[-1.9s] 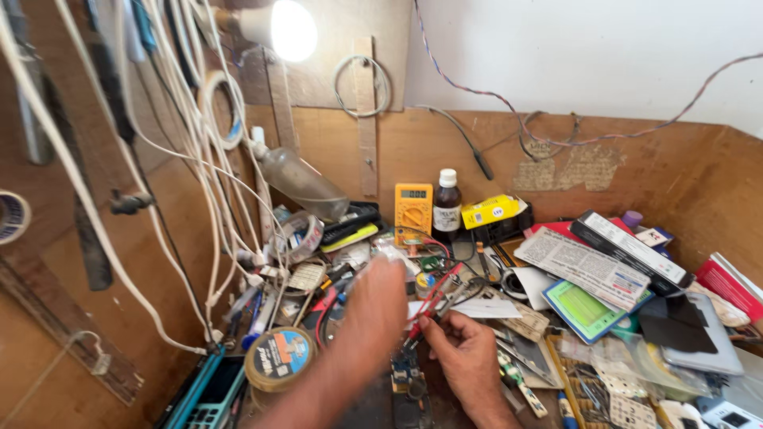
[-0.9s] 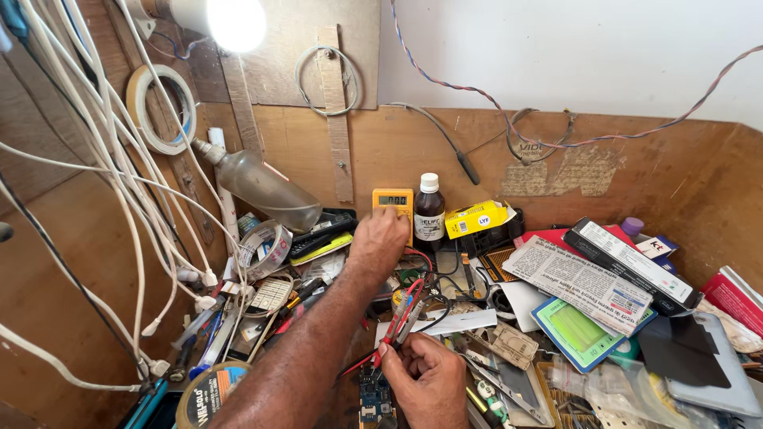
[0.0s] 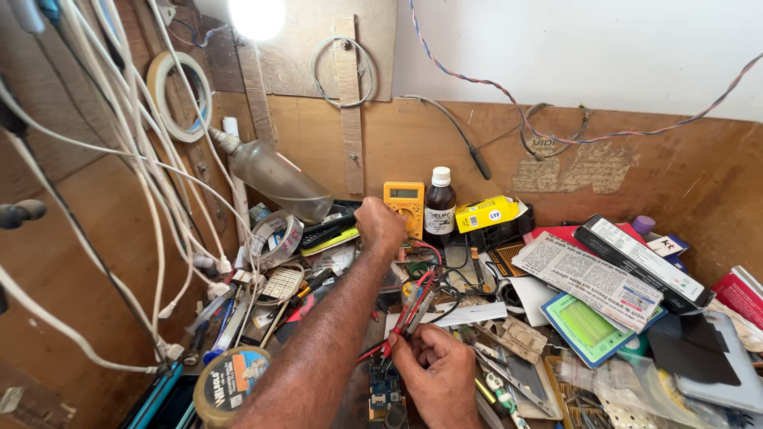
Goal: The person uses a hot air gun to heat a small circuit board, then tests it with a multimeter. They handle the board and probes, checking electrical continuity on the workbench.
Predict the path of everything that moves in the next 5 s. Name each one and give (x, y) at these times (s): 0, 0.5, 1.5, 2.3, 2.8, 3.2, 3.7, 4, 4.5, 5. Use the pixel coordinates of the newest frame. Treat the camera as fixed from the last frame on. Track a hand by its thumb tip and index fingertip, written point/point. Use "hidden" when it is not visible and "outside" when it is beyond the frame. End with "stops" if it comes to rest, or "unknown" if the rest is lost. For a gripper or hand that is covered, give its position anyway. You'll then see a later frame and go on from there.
red multimeter probe: (407, 315) (415, 304) (319, 357) stops
black multimeter probe: (418, 316) (425, 325) (421, 347) stops
yellow multimeter's rotary dial: (404, 217) (389, 227) stops
left hand: (402, 215)/(398, 219) (409, 322)/(404, 308) (335, 361)/(322, 351) (336, 361)/(323, 353) (338, 361)/(325, 347) stops
right hand: (393, 340)/(400, 353) (402, 344)/(400, 348) (397, 361)/(397, 354) stops

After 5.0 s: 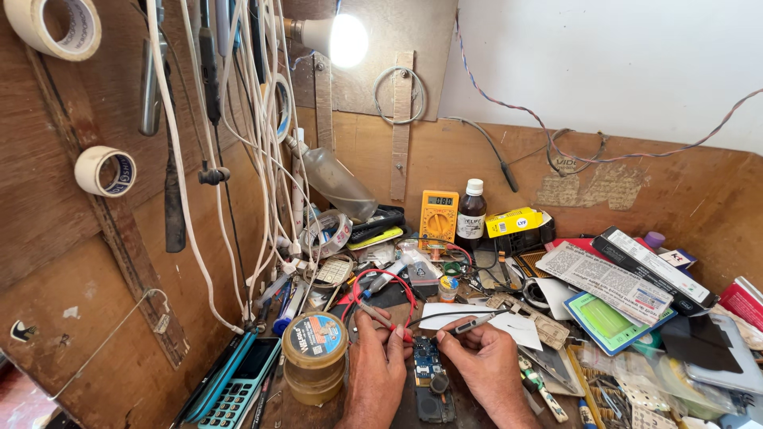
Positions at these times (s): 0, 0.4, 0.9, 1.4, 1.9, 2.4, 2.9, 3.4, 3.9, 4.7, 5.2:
red multimeter probe: (384, 322) (384, 321) (385, 322) (385, 321) (386, 322) (453, 291) (463, 307) (463, 320) stops
black multimeter probe: (467, 325) (467, 325) (468, 326) (468, 325) (470, 325) (433, 300) (413, 298) (381, 323) stops
left hand: (398, 327)/(386, 316) (398, 328)/(385, 318) (398, 328)/(387, 320) (398, 327)/(387, 319) (400, 326)/(388, 316) (443, 311)/(429, 304) (416, 314)/(413, 309) (393, 329)/(382, 318) stops
right hand: (442, 336)/(442, 334) (442, 337)/(441, 334) (443, 337)/(443, 333) (442, 336)/(442, 332) (443, 334)/(442, 330) (448, 327)/(444, 315) (459, 313)/(452, 308) (449, 327)/(446, 322) (445, 330)/(442, 326) stops

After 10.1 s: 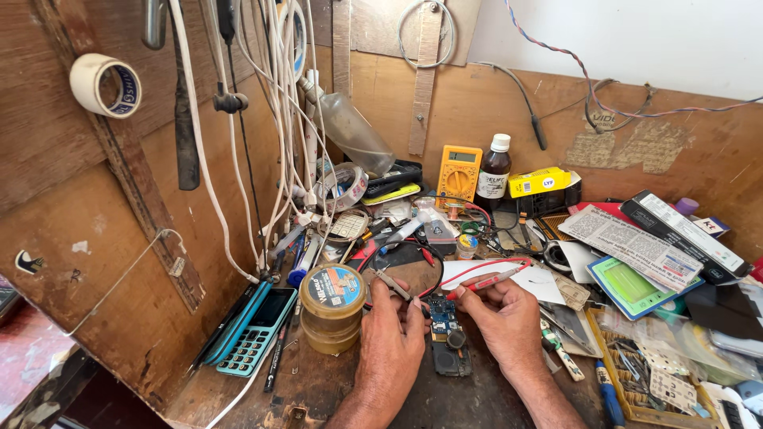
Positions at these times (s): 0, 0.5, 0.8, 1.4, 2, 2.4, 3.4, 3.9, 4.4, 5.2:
red multimeter probe: (479, 285) (480, 287) (480, 286) (477, 286) (477, 288) (478, 288) (477, 289) (492, 254) (454, 261) (400, 294)
black multimeter probe: (401, 292) (401, 293) (401, 294) (402, 293) (402, 294) (402, 296) (402, 296) (425, 254) (458, 283) (490, 278)
left hand: (417, 301)/(403, 290) (416, 302)/(403, 287) (415, 304)/(402, 287) (418, 301)/(403, 289) (417, 303)/(403, 287) (416, 303)/(403, 287) (416, 305)/(402, 288) (431, 282)/(430, 263) (455, 292)/(452, 284) (414, 292)/(413, 290)
right hand: (462, 292)/(461, 286) (462, 291)/(460, 287) (462, 294)/(461, 290) (459, 293)/(457, 286) (457, 295)/(455, 289) (458, 294)/(456, 289) (457, 295)/(457, 290) (483, 277)/(481, 258) (482, 277)/(474, 265) (489, 273)/(475, 279)

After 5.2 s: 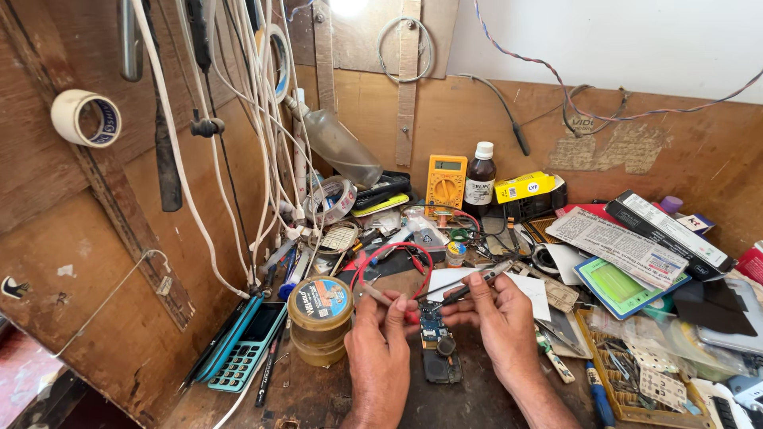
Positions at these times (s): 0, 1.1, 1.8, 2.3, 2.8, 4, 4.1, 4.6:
right hand: (476, 277)/(463, 284) (452, 298)/(451, 293) stops

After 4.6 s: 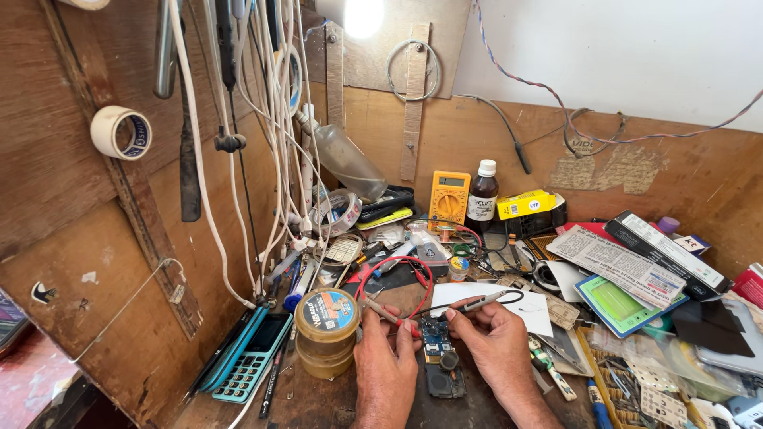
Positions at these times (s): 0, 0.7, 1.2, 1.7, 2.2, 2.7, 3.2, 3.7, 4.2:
red multimeter probe: (391, 317) (392, 318) (391, 315) (392, 315) (393, 316) (391, 315) (392, 316) (410, 272) (415, 217)
black multimeter probe: (475, 305) (475, 305) (474, 303) (473, 303) (474, 304) (473, 303) (473, 302) (470, 297) (474, 282)
left hand: (406, 325)/(396, 315) (405, 325)/(396, 311) (406, 324)/(396, 314) (407, 324)/(397, 312) (407, 324)/(396, 310) (407, 324)/(396, 309) (406, 324)/(395, 309) (428, 291)/(416, 283) (414, 228)/(404, 231)
right hand: (452, 313)/(451, 308) (452, 314)/(452, 310) (452, 312)/(450, 306) (452, 313)/(450, 307) (452, 314)/(450, 308) (451, 313)/(449, 307) (450, 314)/(448, 308) (451, 310)/(452, 289) (471, 293)/(467, 281)

